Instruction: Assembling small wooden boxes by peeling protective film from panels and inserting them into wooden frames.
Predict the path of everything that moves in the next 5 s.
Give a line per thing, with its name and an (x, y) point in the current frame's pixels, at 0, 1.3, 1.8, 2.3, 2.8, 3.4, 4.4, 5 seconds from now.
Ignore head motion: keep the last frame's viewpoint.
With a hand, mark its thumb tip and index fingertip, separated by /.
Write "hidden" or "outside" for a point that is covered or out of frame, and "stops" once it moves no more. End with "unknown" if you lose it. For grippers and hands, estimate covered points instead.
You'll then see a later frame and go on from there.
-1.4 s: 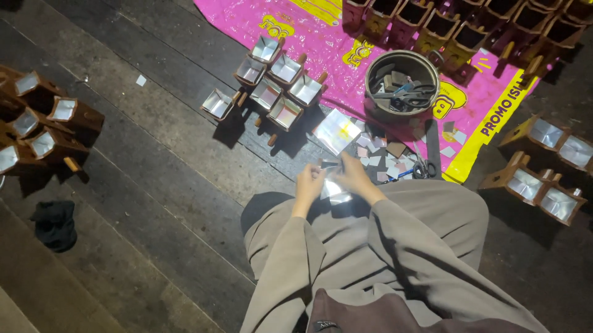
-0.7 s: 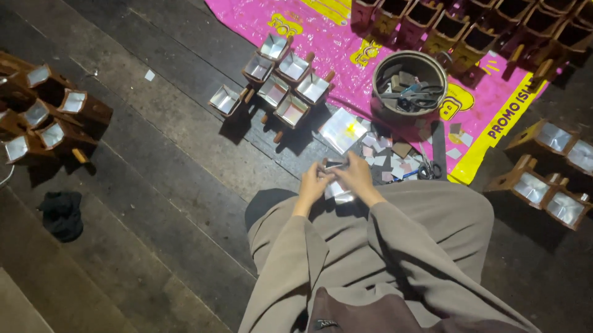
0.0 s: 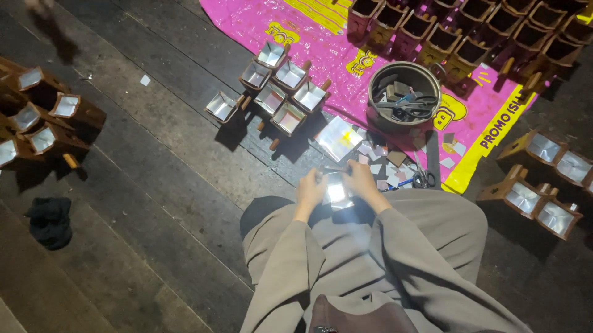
folded silver foil liner: (336, 191) (336, 187) (339, 185) (350, 182) (340, 185) stops
left hand: (326, 178)/(321, 178) (326, 173)/(321, 174) (321, 180)/(318, 181) (335, 181)/(339, 180) (335, 173)/(331, 164) (332, 173)/(324, 168) stops
right hand: (343, 176)/(346, 172) (344, 179)/(343, 170) (349, 183)/(352, 173) (358, 169)/(360, 160) (342, 170)/(338, 161) (338, 173)/(342, 160) (345, 166)/(347, 165) (338, 166)/(349, 163)

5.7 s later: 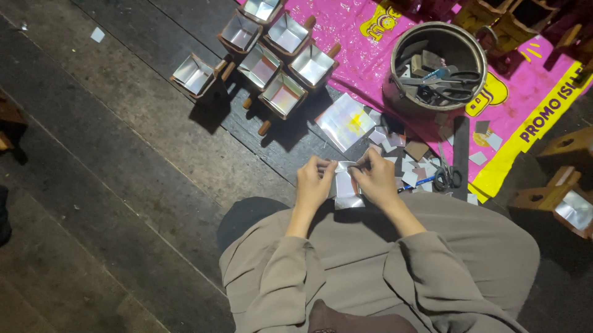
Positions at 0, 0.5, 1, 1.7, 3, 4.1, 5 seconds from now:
left hand: (335, 162)/(327, 166) (336, 163)/(329, 165) (340, 167)/(330, 165) (336, 167)/(327, 167) (338, 176)/(332, 167) stops
right hand: (354, 170)/(360, 164) (344, 171)/(360, 162) (345, 169)/(360, 164) (352, 170)/(357, 162) (347, 173)/(348, 158) (345, 171)/(352, 161) (353, 167)/(355, 165)

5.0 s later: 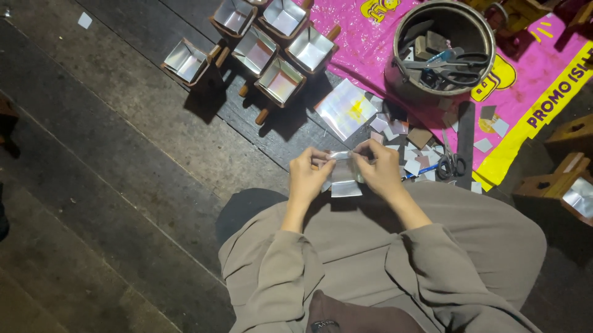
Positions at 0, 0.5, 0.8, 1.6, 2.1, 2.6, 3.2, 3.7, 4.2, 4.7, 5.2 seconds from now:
folded silver foil liner: (343, 175) (349, 180) (345, 176) (341, 176) (346, 178) (344, 178) (345, 178) (345, 175) (346, 177) (346, 155) (347, 158)
left hand: (334, 165)/(326, 159) (338, 167)/(332, 161) (335, 164)/(329, 159) (335, 156)/(327, 158) (340, 157)/(330, 160) (339, 156)/(330, 159) (340, 167)/(328, 161) (336, 158)/(325, 160) (340, 157)/(328, 159) (323, 148)/(318, 151) (326, 149)/(329, 156)
right hand: (354, 156)/(357, 154) (344, 158)/(363, 157) (348, 157)/(360, 154) (349, 163)/(356, 157) (339, 165)/(359, 154) (339, 164)/(359, 153) (345, 158)/(359, 155) (355, 156)/(355, 147) (353, 160)/(357, 151) (364, 144)/(369, 137) (364, 143)/(367, 137)

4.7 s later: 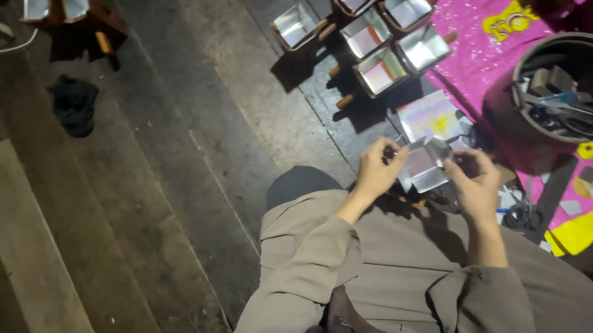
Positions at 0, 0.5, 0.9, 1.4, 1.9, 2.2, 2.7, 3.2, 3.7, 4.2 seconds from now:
folded silver foil liner: (424, 166) (425, 168) (429, 182) (418, 189) (419, 190) (417, 190) (417, 191) (417, 195) (420, 187) (419, 187)
left hand: (406, 150)/(398, 152) (408, 153)/(406, 161) (422, 169)/(421, 148) (414, 174)/(408, 160) (416, 173)/(404, 164) (415, 172)/(402, 164) (416, 174)/(405, 166) (410, 174)/(407, 168) (413, 165)/(406, 163) (415, 164)/(404, 164)
right hand: (446, 161)/(454, 155) (449, 160)/(455, 154) (449, 162)/(449, 156) (423, 175)/(433, 161) (421, 173)/(433, 163) (428, 173)/(438, 166) (429, 171)/(439, 174) (419, 170)/(444, 178) (435, 170)/(442, 169) (432, 176)/(439, 171)

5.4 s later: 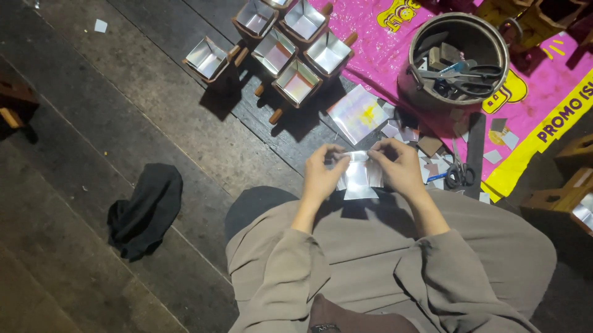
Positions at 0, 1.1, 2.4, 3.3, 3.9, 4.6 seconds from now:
folded silver foil liner: (359, 175) (389, 148) (342, 164) stops
small wooden box frame with handle: hidden (352, 176) (342, 180) (341, 167) stops
left hand: (348, 159)/(341, 150) (342, 176)/(336, 161) (324, 161)/(316, 151) (324, 164)/(317, 162) (326, 165)/(318, 159) (345, 174)/(319, 147)
right hand: (370, 153)/(372, 148) (412, 132)/(412, 130) (361, 158)/(364, 155) (356, 157)/(358, 153) (353, 157)/(356, 141) (352, 155)/(353, 146)

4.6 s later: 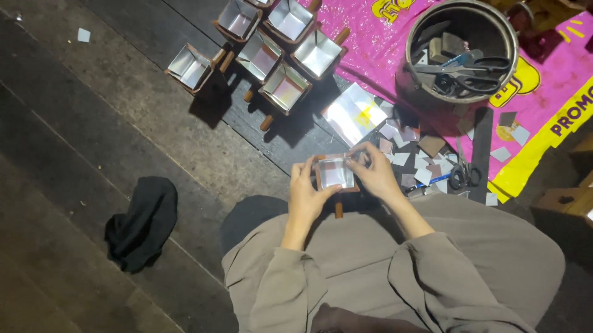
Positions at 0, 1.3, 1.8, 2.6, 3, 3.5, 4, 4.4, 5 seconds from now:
folded silver foil liner: (335, 173) (338, 184) (337, 186) (331, 173) (335, 179) (333, 175) (333, 178) (341, 191) (347, 194)
small wooden box frame with handle: (335, 177) (338, 186) (338, 187) (333, 177) (336, 184) (335, 180) (336, 184) (341, 195) (347, 198)
left hand: (340, 186)/(312, 156) (343, 201)/(320, 166) (351, 204)/(322, 170) (348, 189)/(316, 164) (328, 160)/(313, 154) (340, 157)/(331, 154) (317, 153)/(324, 152) (328, 170)/(329, 165) (338, 176)/(332, 172)
right hand: (349, 162)/(349, 153) (350, 167)/(355, 157) (346, 185)/(358, 147) (340, 173)/(342, 153) (337, 169)/(339, 155) (344, 166)/(342, 155) (338, 170)/(340, 154) (335, 181)/(331, 163) (343, 185)/(358, 161)

